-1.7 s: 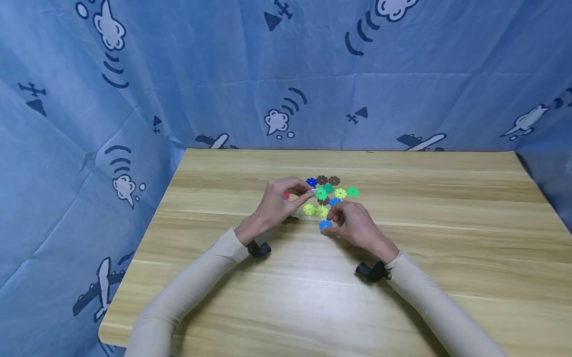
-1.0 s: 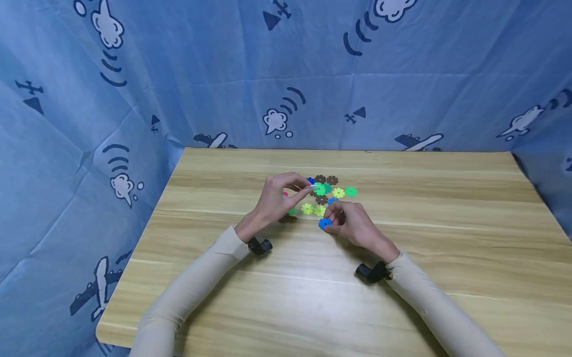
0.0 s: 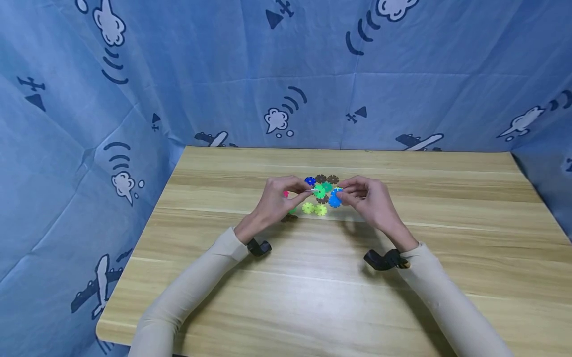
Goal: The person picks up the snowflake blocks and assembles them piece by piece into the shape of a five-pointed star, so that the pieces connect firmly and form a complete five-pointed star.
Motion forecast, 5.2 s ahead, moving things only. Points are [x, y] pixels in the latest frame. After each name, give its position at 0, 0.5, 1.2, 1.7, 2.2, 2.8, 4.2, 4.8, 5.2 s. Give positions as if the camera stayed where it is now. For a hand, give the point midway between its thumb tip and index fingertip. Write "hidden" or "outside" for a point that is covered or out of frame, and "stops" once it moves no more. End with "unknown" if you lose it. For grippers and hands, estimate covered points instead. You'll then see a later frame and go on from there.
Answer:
white and green snowflake block assembly: [318, 191] [321, 196] [321, 197] [321, 197] [316, 190] [288, 182] [276, 185] stops
light blue snowflake block: [336, 195] [331, 196] [329, 197] [328, 198] [321, 188] [291, 178] [279, 183] stops
light blue snowflake block: [334, 203] [334, 203] [334, 203] [334, 203] [334, 203] [334, 203] [336, 203] [341, 195] [348, 192]
left hand: [321, 192] [327, 196] [328, 198] [329, 198] [320, 189] [293, 180] [299, 181] [320, 204] [320, 206]

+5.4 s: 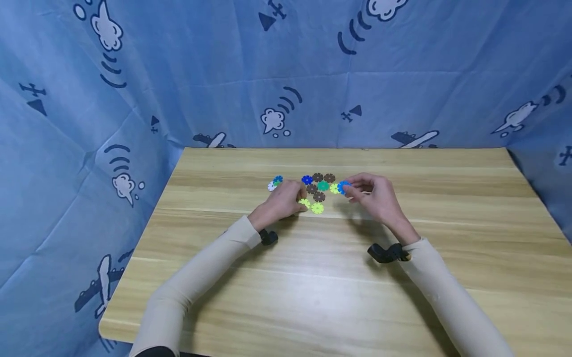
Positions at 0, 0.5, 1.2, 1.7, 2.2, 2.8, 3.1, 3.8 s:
light blue snowflake block: [344, 187] [342, 189] [339, 189] [333, 192] [329, 193] [330, 194] [328, 196] [323, 197]
yellow snowflake block: [305, 203] [306, 196] [311, 188] [313, 191] [318, 193] stops
left hand: [316, 204] [317, 198] [321, 192] [322, 194] [327, 196] stops
right hand: [354, 187] [351, 188] [346, 190] [344, 192] [340, 192] [341, 191] [339, 193] [335, 193]

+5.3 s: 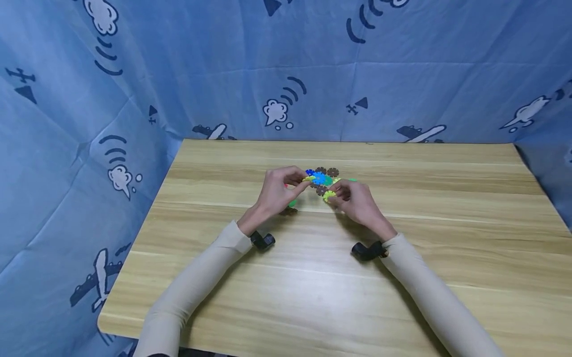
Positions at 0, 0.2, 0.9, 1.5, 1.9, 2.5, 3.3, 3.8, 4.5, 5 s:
light blue snowflake block: [320, 178] [319, 180] [322, 187] [323, 190] [323, 190] [321, 191] [289, 192] [280, 208] [284, 205] [284, 205]
yellow snowflake block: [309, 178] [308, 179] [315, 186] [317, 189] hidden hidden [281, 194] [272, 207] stops
yellow snowflake block: [329, 196] [333, 192] [332, 187] [329, 189] [328, 190] [325, 189] [283, 186] [278, 199] stops
left hand: [319, 181] [319, 181] [325, 187] [328, 191] [328, 191] [327, 190] [291, 185] [282, 202] [283, 192] [313, 178]
right hand: [339, 196] [343, 192] [342, 185] [339, 188] [340, 189] [337, 188] [356, 177] [352, 181] [350, 184] [351, 188]

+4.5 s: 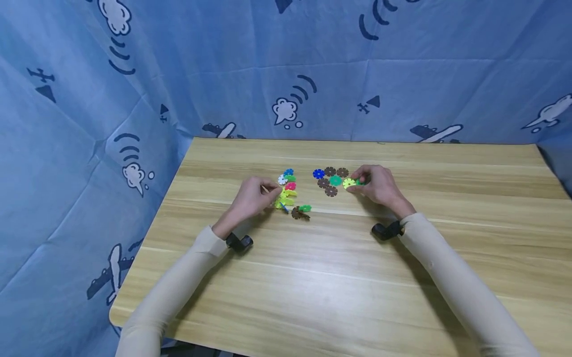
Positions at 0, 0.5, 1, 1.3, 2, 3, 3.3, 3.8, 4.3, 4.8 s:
dark blue snowflake block: [318, 174] [318, 174] [321, 173] [319, 174] [321, 175] [328, 185] [328, 184] [329, 185] [326, 185] [324, 187]
yellow snowflake block: [349, 183] [347, 189] [352, 191] [354, 190] [350, 189] [339, 187] stops
left hand: [292, 191] [322, 178] [331, 174] [329, 176] [333, 173] [337, 186] [338, 186] [339, 187] [334, 186] [332, 188]

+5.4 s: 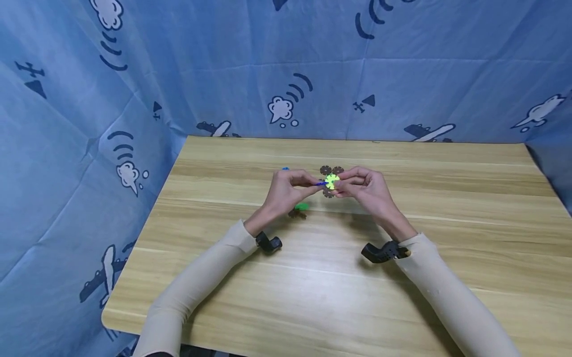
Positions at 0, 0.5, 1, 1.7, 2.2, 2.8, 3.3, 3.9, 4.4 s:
dark blue snowflake block: [322, 183] [321, 183] [313, 179] [317, 182] [321, 184] [321, 187] [323, 188] [321, 184] [302, 194]
yellow snowflake block: [332, 181] [330, 182] [321, 184] [324, 188] [326, 191] [328, 194] [329, 194] [328, 193] [309, 200]
green snowflake block: hidden hidden [356, 182] [352, 187] [337, 185] [333, 189] [331, 189] [328, 187] [312, 193]
left hand: [331, 186] [330, 186] [323, 182] [327, 181] [330, 186] [333, 189] [333, 189] [332, 185] [313, 195]
right hand: [346, 182] [344, 181] [366, 177] [363, 186] [351, 182] [347, 184] [345, 185] [341, 182] [355, 176]

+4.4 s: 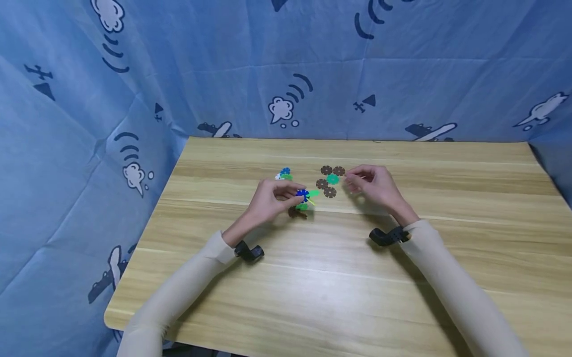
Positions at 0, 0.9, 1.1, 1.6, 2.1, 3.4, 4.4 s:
dark blue snowflake block: [303, 194] [293, 212] [293, 211] [300, 205] [309, 201] stops
yellow snowflake block: [309, 200] [302, 218] [304, 216] [313, 212] [321, 207] stops
green snowflake block: [313, 193] [303, 209] [303, 208] [310, 204] [320, 199] stops
brown snowflake block: [339, 171] [338, 172] [342, 177] [338, 181] [333, 189] [332, 194] [332, 194]
left hand: [314, 195] [303, 213] [304, 211] [311, 206] [321, 200] stops
right hand: [356, 176] [349, 172] [353, 176] [349, 180] [346, 189] [343, 194] [343, 194]

